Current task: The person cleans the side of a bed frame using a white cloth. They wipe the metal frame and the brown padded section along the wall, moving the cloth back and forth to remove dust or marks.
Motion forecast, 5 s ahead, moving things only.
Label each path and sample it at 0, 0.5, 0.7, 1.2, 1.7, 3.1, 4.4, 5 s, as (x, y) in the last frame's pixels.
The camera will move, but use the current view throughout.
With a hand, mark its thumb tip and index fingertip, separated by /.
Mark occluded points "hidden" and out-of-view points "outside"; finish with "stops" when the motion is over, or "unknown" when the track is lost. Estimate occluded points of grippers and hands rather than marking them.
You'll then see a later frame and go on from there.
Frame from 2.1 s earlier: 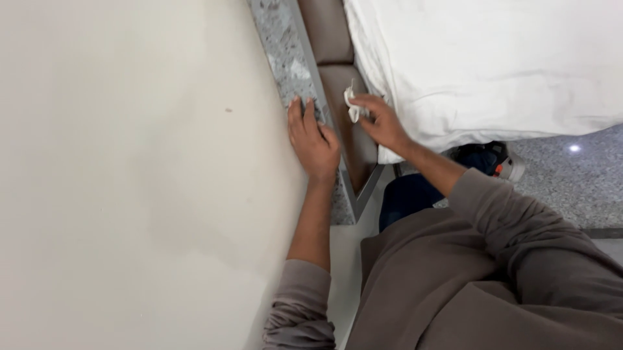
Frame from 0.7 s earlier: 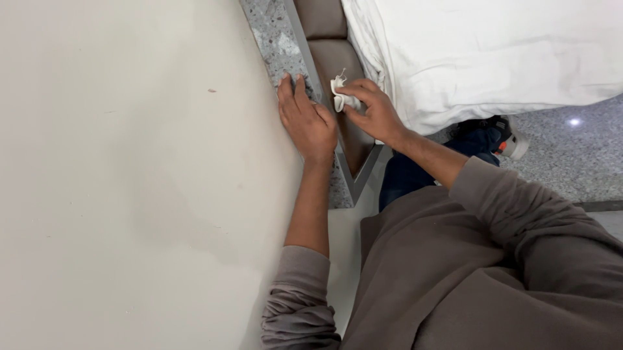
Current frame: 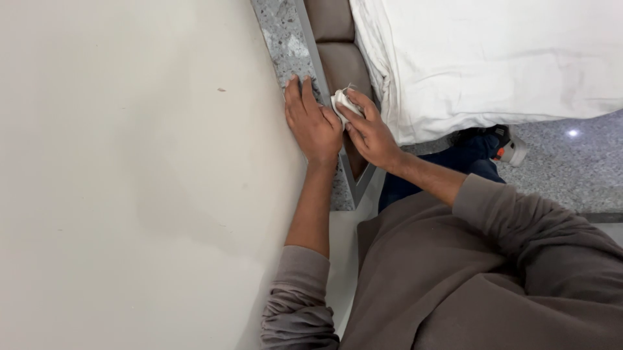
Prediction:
small white cloth: (342, 103) (349, 116) (349, 106) (353, 109) (361, 109) (367, 116) (370, 105) (378, 116)
right hand: (348, 125)/(336, 106) (355, 132)/(350, 125) (354, 122)/(347, 111) (357, 126)/(352, 112) (365, 127)/(358, 110) (370, 124)/(366, 113) (373, 113)/(370, 101) (382, 123)/(379, 110)

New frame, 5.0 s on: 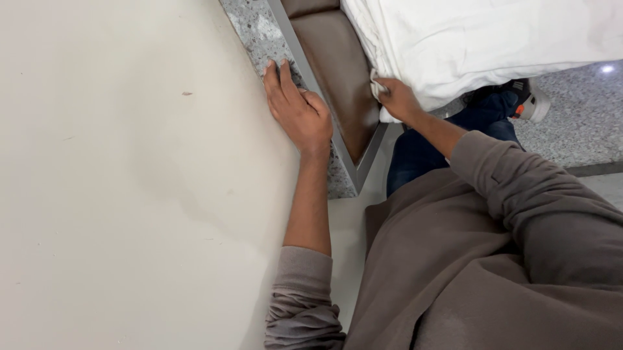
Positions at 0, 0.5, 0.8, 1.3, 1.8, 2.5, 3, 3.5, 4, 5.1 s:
small white cloth: (376, 87) (374, 82) (374, 88) (374, 93) (374, 87) (375, 97) (372, 100) (370, 108) (370, 119) (363, 129)
left hand: (299, 91)/(283, 61) (299, 91)/(284, 62) (301, 92)/(285, 61) (299, 90)/(283, 60) (298, 89)/(283, 60) (298, 88)/(283, 58) (295, 92)/(284, 62) (339, 143)/(324, 125) (341, 152)/(324, 133) (342, 156)/(323, 132)
right hand: (380, 94)/(375, 79) (378, 87)/(372, 76) (374, 94)/(370, 82) (377, 99)/(372, 86) (377, 96)/(371, 80) (378, 107)/(372, 91) (376, 109)/(370, 93) (371, 116)/(367, 104) (369, 123)/(367, 112) (366, 139)/(363, 123)

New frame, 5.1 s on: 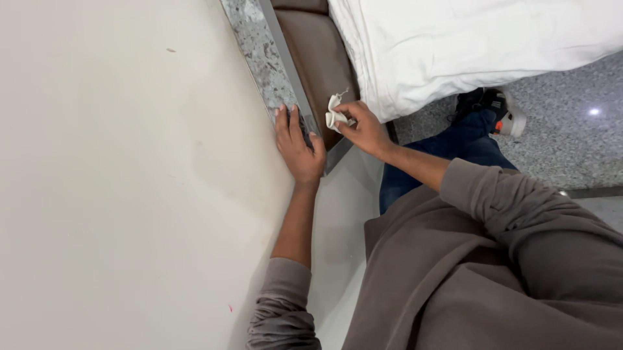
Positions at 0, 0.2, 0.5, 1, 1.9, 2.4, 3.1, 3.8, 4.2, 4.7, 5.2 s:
small white cloth: (335, 115) (326, 120) (342, 121) (354, 121) (327, 152) (330, 149) (323, 127) (323, 128) (319, 122) (312, 113) (312, 118)
left hand: (310, 132)/(293, 107) (307, 134)/(292, 107) (308, 132)/(293, 106) (302, 134)/(291, 106) (298, 141)/(292, 121) (303, 141)/(298, 122) (299, 128)/(295, 111) (293, 129)/(291, 105) stops
right hand: (337, 124)/(335, 109) (335, 134)/(327, 120) (351, 133)/(341, 123) (352, 121)/(357, 112) (331, 166)/(326, 147) (334, 156)/(329, 145) (327, 135)/(323, 120) (327, 134)/(319, 116) (321, 130)/(316, 108) (312, 118)/(308, 103) (315, 125)/(302, 104)

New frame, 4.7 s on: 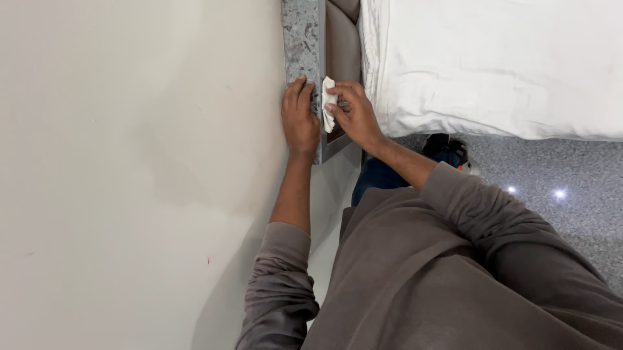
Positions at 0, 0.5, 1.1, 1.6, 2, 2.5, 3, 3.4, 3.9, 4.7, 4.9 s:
small white cloth: (329, 101) (327, 106) (328, 103) (328, 91) (326, 79) (326, 70) (327, 66) (327, 60) (325, 60) (324, 40) (325, 38)
left hand: (303, 108)/(310, 85) (303, 111)/(311, 87) (304, 90)/(312, 60) (305, 93)/(311, 59) (310, 81)/(307, 56) (311, 84)/(311, 54) (312, 86)/(310, 55) (312, 84)/(310, 52) (311, 81)/(310, 52) (309, 57)/(312, 22) (310, 57)/(313, 21)
right hand: (328, 106)/(328, 91) (327, 114)/(324, 90) (333, 109)/(326, 86) (332, 97)/(324, 76) (329, 87)/(322, 62) (329, 77)/(323, 54) (330, 72)/(325, 50) (332, 64)/(324, 44) (323, 75)/(321, 42) (325, 56)/(321, 27) (326, 56)/(322, 29)

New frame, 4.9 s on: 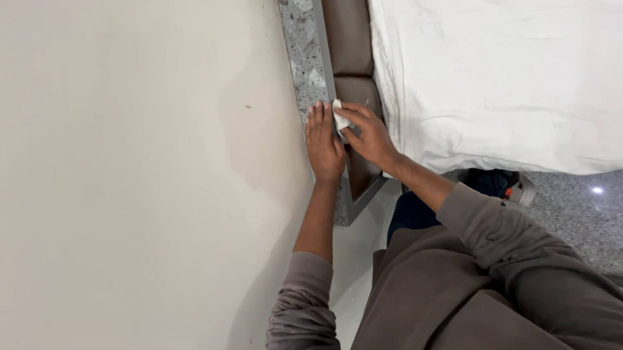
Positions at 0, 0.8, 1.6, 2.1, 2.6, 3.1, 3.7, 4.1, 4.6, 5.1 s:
small white cloth: (340, 116) (340, 104) (337, 93) (335, 96) (333, 92) (336, 95) (334, 94) (332, 80) (334, 74) (330, 64)
left hand: (329, 133)/(327, 103) (331, 138)/(326, 104) (330, 137)/(326, 105) (331, 135)/(327, 102) (331, 134)/(327, 102) (328, 111)/(325, 94) (311, 71)/(316, 36) (311, 63)/(309, 26) stops
right hand: (343, 130)/(336, 109) (341, 112)/(337, 93) (339, 101)/(333, 83) (339, 107)/(332, 88) (336, 101)/(329, 82) (336, 103)/(333, 83) (335, 105)/(329, 81) (334, 90)/(327, 67) (335, 84)/(328, 63) (332, 76)/(325, 53)

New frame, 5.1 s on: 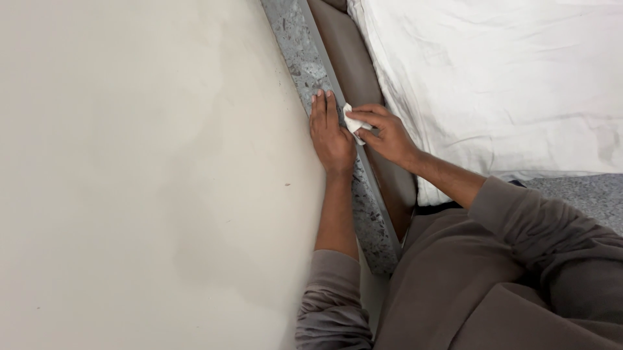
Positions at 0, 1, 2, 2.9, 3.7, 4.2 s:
small white cloth: (353, 122) (345, 107) (350, 104) (341, 87) (338, 79) (333, 73)
left hand: (332, 124)/(329, 92) (333, 122)/(328, 92) (323, 93)/(320, 73) (316, 86)/(313, 51) stops
right hand: (358, 132)/(347, 113) (349, 115)/(339, 96) (350, 112)/(342, 92) (343, 96)/(334, 77) (340, 87)/(331, 68) (339, 80)/(325, 60)

